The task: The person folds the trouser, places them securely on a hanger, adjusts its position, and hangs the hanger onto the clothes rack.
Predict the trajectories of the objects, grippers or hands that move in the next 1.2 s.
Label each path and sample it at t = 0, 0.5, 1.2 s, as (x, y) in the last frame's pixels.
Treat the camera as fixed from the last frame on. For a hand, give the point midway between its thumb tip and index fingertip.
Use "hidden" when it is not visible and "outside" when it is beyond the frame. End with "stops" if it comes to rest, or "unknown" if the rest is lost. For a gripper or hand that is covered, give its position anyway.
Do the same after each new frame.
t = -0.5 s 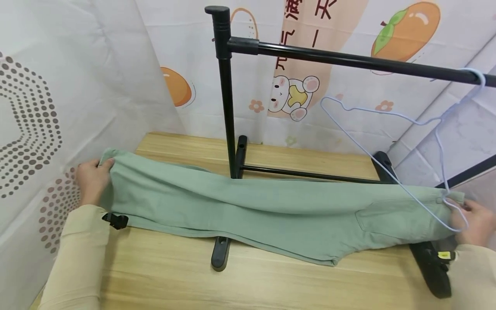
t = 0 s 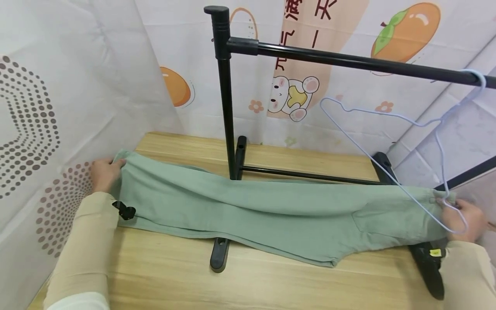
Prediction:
left hand: (111, 160) (118, 164) (121, 174)
right hand: (452, 203) (443, 208) (440, 210)

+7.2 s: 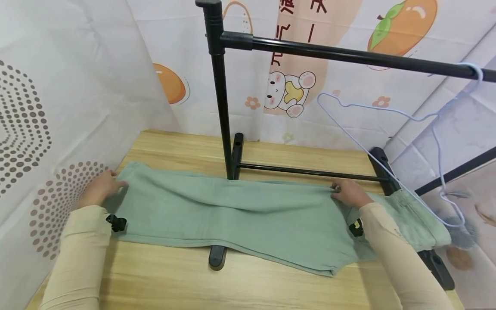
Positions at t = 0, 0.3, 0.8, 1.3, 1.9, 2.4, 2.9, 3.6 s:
right hand: (333, 193) (338, 196) (345, 201) (346, 201) (345, 202) (352, 196) (346, 194) (330, 211)

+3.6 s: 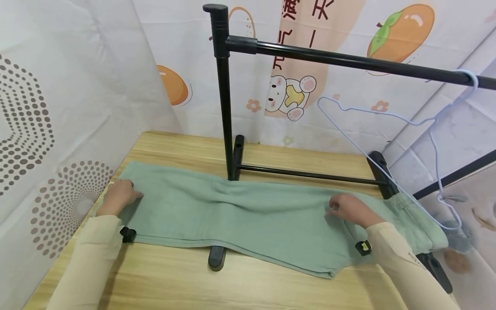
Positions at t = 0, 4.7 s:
right hand: (329, 213) (436, 224)

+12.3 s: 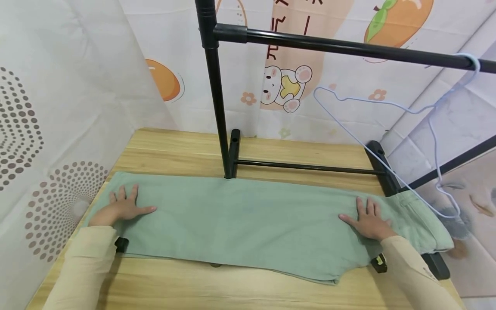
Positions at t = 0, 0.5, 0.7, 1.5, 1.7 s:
left hand: (142, 198) (182, 211) (194, 218) (139, 212) (148, 211)
right hand: (351, 208) (282, 214) (258, 236) (344, 239) (327, 223)

